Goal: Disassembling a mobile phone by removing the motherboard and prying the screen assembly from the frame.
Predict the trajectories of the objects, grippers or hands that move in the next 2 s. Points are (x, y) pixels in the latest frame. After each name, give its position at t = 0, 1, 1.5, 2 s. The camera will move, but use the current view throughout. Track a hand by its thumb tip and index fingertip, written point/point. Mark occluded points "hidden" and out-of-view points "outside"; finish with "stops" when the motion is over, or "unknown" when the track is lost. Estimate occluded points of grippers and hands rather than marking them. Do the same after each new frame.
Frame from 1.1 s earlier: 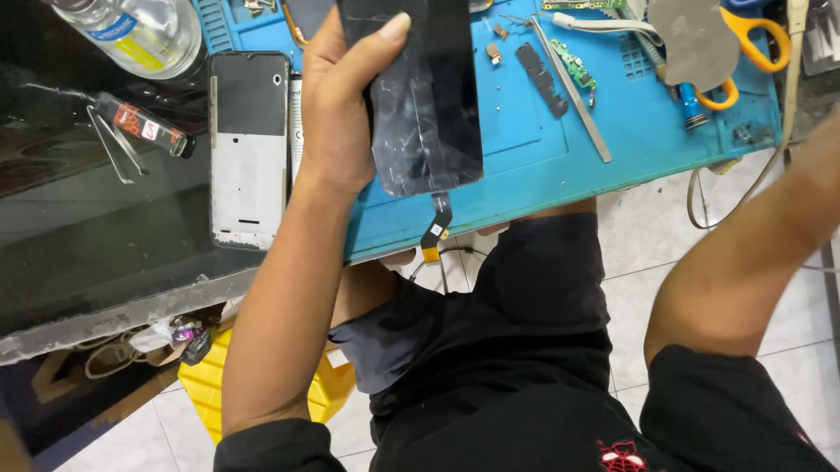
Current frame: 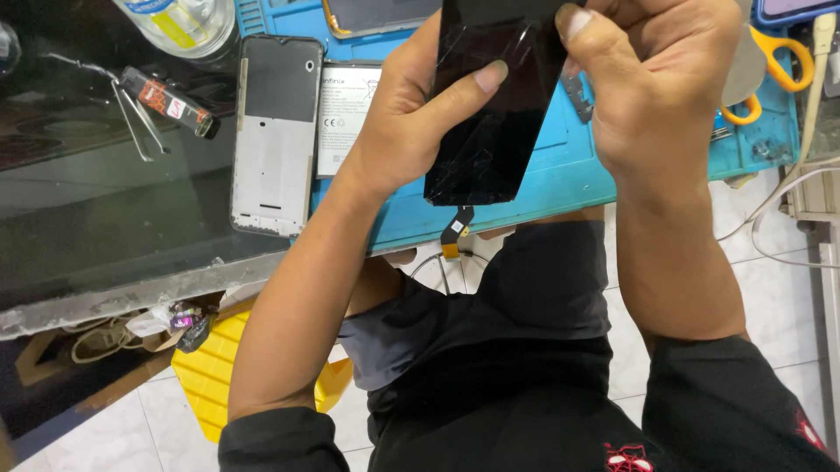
right hand: (566, 8)/(580, 53) (540, 34)/(552, 28) (572, 20)/(555, 4) outside/(572, 15)

